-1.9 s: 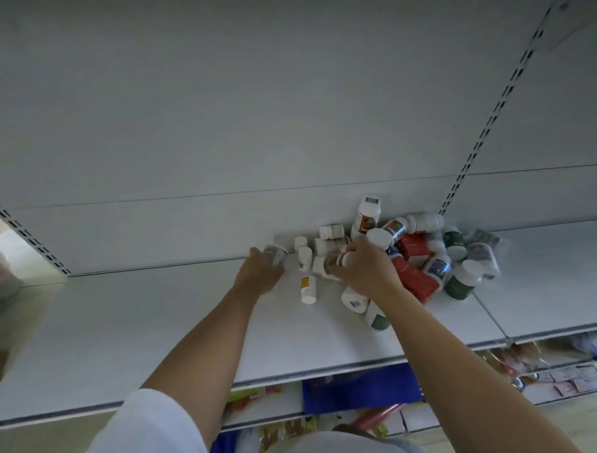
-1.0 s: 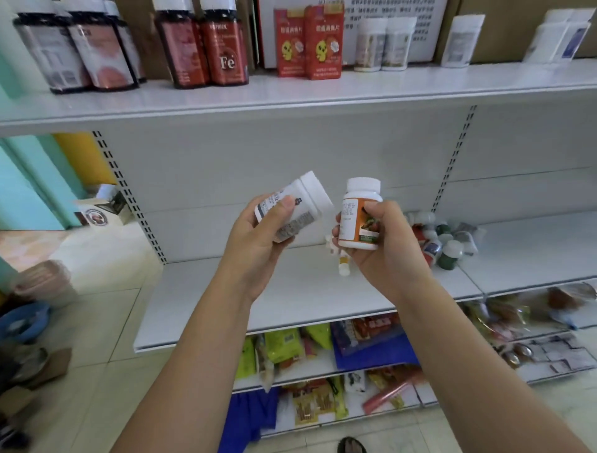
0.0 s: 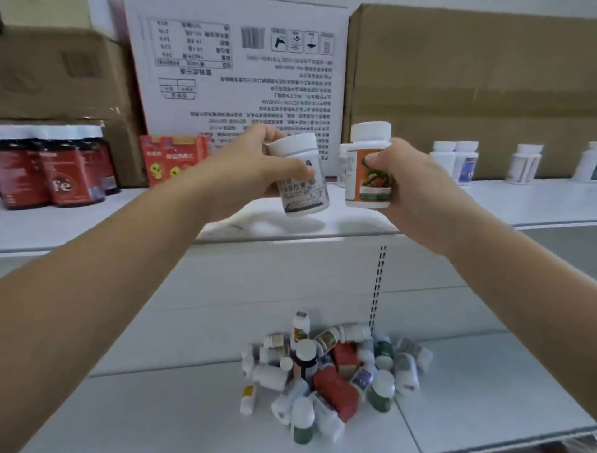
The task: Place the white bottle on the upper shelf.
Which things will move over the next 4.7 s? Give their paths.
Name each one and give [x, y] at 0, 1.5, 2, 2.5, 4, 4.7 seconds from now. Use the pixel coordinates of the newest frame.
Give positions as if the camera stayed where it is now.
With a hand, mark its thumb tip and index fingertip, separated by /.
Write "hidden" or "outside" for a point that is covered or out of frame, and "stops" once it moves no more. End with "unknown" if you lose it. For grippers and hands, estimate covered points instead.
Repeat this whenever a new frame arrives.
white jar with grey label: [300, 174] [377, 167] stops
white bottle with orange label: [368, 165] [441, 172] [468, 167] [499, 167] [552, 165] [551, 165]
left hand: [308, 177]/[296, 148] [388, 167]/[375, 146] [431, 165]/[418, 152] [470, 197]/[451, 193] [563, 193]/[541, 191] [563, 184]/[540, 181]
right hand: [362, 159]/[354, 153] [434, 171]/[427, 162] [462, 165]/[454, 156] [493, 168]/[484, 156] [549, 166]/[542, 153] [575, 171]/[566, 173]

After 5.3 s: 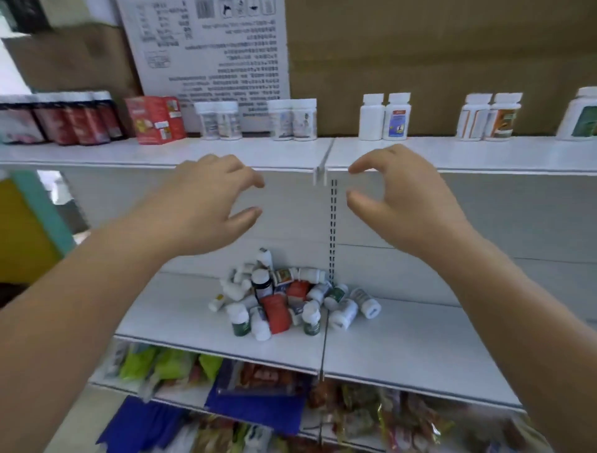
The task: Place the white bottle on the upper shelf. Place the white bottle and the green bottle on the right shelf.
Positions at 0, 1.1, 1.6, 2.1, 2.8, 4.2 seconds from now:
small bottle with yellow label: [217, 303] [217, 303] [220, 296] [154, 251] [92, 241] outside
white bottle with green label: [240, 319] [230, 314] [228, 304] [178, 262] [133, 248] outside
left hand: [264, 207]/[264, 184] [184, 303]/[186, 295] [219, 298]/[221, 292] [155, 250]/[157, 243] [102, 230]/[101, 234] outside
right hand: [347, 188]/[348, 166] [226, 322]/[244, 304] [228, 303]/[240, 296] [186, 244]/[187, 248] [147, 232]/[147, 236] outside

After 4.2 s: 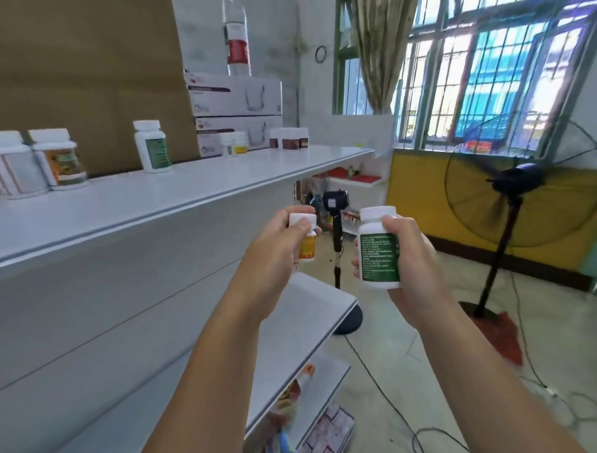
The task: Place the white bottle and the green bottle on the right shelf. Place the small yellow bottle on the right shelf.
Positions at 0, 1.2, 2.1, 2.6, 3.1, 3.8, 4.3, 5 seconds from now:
small bottle with yellow label: [303, 236] [270, 147] [249, 145] hidden hidden [248, 137] [248, 137] hidden
white bottle with green label: [380, 248] [317, 136] [319, 134] [273, 121] [191, 142] [180, 144] [202, 128] hidden
left hand: [303, 218]/[321, 214] [274, 140]/[268, 137] [254, 138]/[248, 129] [222, 153]/[212, 154] [180, 176]/[174, 176] [178, 179]/[172, 175] [116, 172]/[112, 172] unknown
right hand: [379, 219]/[366, 221] [309, 130]/[304, 122] [311, 133]/[306, 124] [264, 112]/[250, 108] [180, 139]/[177, 131] [182, 150]/[178, 138] [199, 159]/[187, 157] unknown

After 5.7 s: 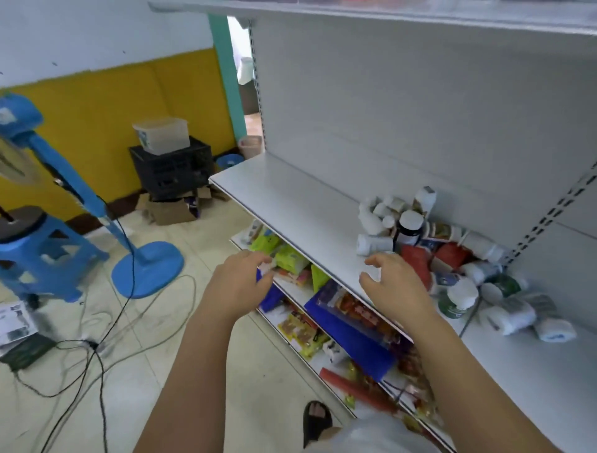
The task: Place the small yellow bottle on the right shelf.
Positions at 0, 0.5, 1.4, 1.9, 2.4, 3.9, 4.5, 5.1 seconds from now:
small bottle with yellow label: [369, 203] [369, 203] [366, 199] [364, 196] [312, 167] hidden hidden hidden
small bottle with yellow label: [365, 210] [365, 210] [365, 202] [377, 206] [344, 182] hidden hidden hidden
left hand: [271, 270]/[271, 259] [319, 196]/[322, 191] [372, 199]/[369, 197] [366, 199]/[362, 203] [324, 157]/[322, 161] unknown
right hand: [362, 274]/[365, 261] [370, 219]/[379, 215] [361, 201]/[372, 200] [381, 200]/[382, 198] [347, 169]/[344, 170] unknown

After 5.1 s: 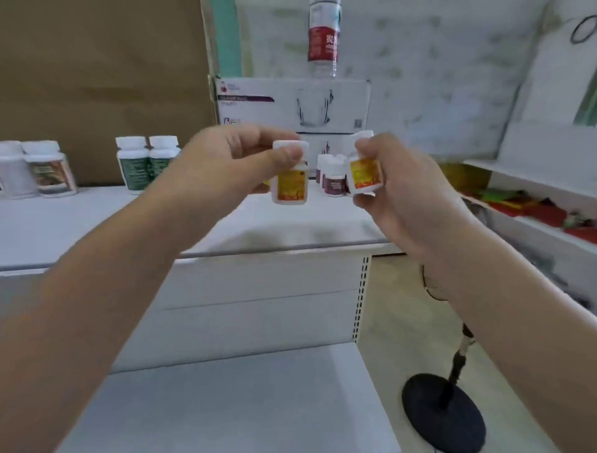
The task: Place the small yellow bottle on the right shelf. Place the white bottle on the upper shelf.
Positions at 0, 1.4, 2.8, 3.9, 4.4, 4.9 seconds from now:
small bottle with yellow label: [290, 173] [236, 177] hidden hidden hidden hidden
small bottle with yellow label: [363, 163] [260, 181] hidden hidden hidden hidden
left hand: [310, 156]/[304, 148] [232, 184]/[226, 181] unknown
right hand: [351, 142]/[349, 150] [258, 180]/[274, 155] outside outside outside outside

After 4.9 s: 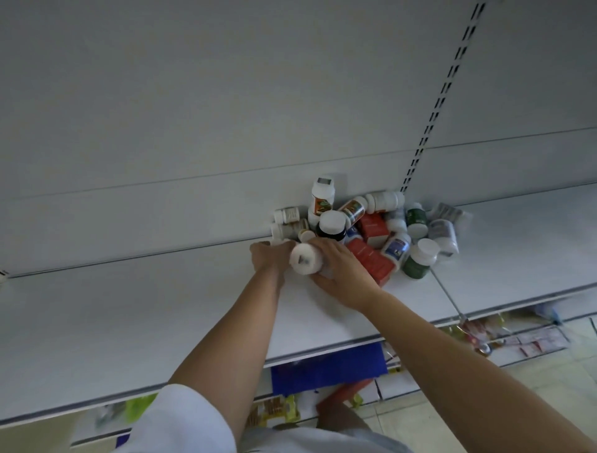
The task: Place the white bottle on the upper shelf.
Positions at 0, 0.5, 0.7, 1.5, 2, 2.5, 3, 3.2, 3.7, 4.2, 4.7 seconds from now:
white bottle with blue label: [280, 247] [240, 252] [225, 258] [339, 269] hidden hidden outside outside outside outside outside
white jar with grey label: [307, 259] [320, 249] [320, 254] [583, 247] hidden hidden outside outside outside stops
left hand: [297, 239]/[277, 248] [234, 223]/[245, 229] [229, 220]/[238, 226] unknown
right hand: [308, 272]/[307, 241] [315, 228]/[305, 228] [319, 235]/[298, 233] outside/[518, 228] unknown

